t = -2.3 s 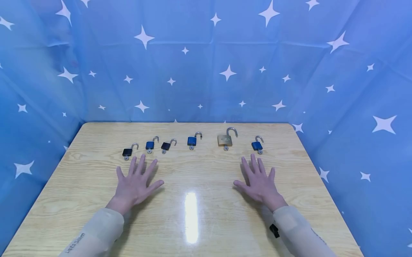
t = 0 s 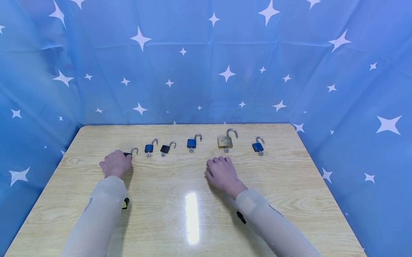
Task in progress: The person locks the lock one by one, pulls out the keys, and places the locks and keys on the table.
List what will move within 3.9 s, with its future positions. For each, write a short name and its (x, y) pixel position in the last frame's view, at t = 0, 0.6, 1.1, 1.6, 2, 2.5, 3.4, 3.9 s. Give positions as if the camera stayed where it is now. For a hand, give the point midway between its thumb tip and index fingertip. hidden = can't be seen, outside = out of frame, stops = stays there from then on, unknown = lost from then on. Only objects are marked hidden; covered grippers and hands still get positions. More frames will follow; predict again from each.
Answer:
black padlock: (128, 154) (126, 155) (136, 154) (170, 159) (192, 166) (203, 169) (207, 172) (208, 172)
left hand: (131, 159) (130, 157) (140, 153) (175, 158) (197, 164) (210, 168) (214, 174) (214, 173)
right hand: (212, 171) (211, 171) (209, 170) (213, 167) (216, 164) (216, 157) (211, 160) (211, 161)

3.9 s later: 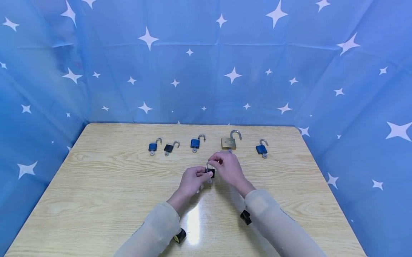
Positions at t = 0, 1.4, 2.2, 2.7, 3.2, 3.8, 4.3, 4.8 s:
black padlock: (210, 173) (209, 175) (204, 172) (199, 166) (200, 166) (199, 167) (194, 164) (187, 165)
small silver key: hidden (208, 184) (204, 181) (200, 175) (200, 174) (199, 175) (197, 184) (195, 185)
left hand: (217, 174) (216, 177) (211, 172) (206, 166) (206, 165) (205, 166) (200, 163) (193, 164)
right hand: (214, 162) (213, 167) (214, 167) (208, 178) (207, 174) (205, 176) (204, 183) (201, 188)

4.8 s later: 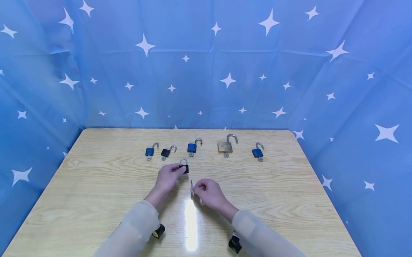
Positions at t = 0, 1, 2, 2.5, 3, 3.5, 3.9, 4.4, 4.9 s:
black padlock: (184, 168) (158, 173) stops
small silver key: (192, 188) (161, 194) (156, 191) stops
left hand: (190, 167) (163, 172) (160, 174) (159, 173) (157, 164) (151, 153) stops
right hand: (198, 191) (167, 198) (167, 192) (164, 192) (178, 182) (208, 177) (223, 174) (228, 175) (227, 176)

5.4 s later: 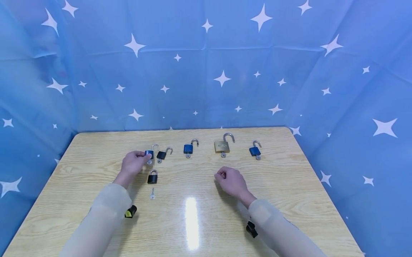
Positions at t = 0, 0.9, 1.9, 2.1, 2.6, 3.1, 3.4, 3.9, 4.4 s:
blue padlock: (149, 154) (182, 169) (198, 178) (200, 178) (200, 178) (200, 180) (199, 181) (199, 181) (197, 178)
small silver key: (149, 162) (183, 178) (197, 187) (200, 188) (201, 188) (200, 189) (199, 189) (198, 189) (196, 187)
left hand: (152, 154) (186, 170) (204, 179) (206, 180) (207, 180) (206, 181) (205, 180) (205, 180) (203, 176)
right hand: (221, 176) (212, 170) (206, 166) (204, 166) (203, 167) (203, 169) (203, 171) (203, 172) (208, 168)

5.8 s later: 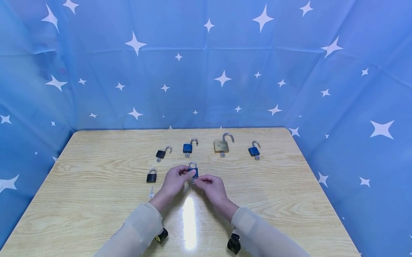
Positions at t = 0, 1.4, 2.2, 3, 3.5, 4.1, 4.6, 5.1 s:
blue padlock: (194, 173) (196, 174) (189, 171) (172, 173) (170, 175) stops
small silver key: (194, 181) (196, 183) (191, 192) (178, 195) (173, 195) (171, 193) (168, 192) (168, 192)
left hand: (199, 171) (201, 173) (195, 170) (176, 174) (172, 176) (171, 176) (164, 164) (161, 165)
right hand: (199, 180) (201, 185) (197, 193) (185, 199) (180, 198) (178, 196) stops

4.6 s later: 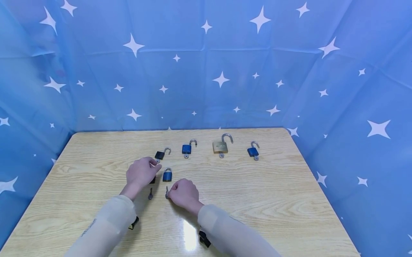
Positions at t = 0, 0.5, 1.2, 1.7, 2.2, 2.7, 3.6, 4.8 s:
black padlock with key: (160, 155) (160, 155) (160, 155) (160, 155) (160, 155) (160, 155) (159, 156) (189, 168)
left hand: (163, 165) (160, 166) (161, 165) (160, 158) (164, 157) (164, 159) (162, 159) (194, 168)
right hand: (175, 197) (177, 195) (182, 193) (207, 180) (226, 173) (227, 172) (226, 173) (219, 168)

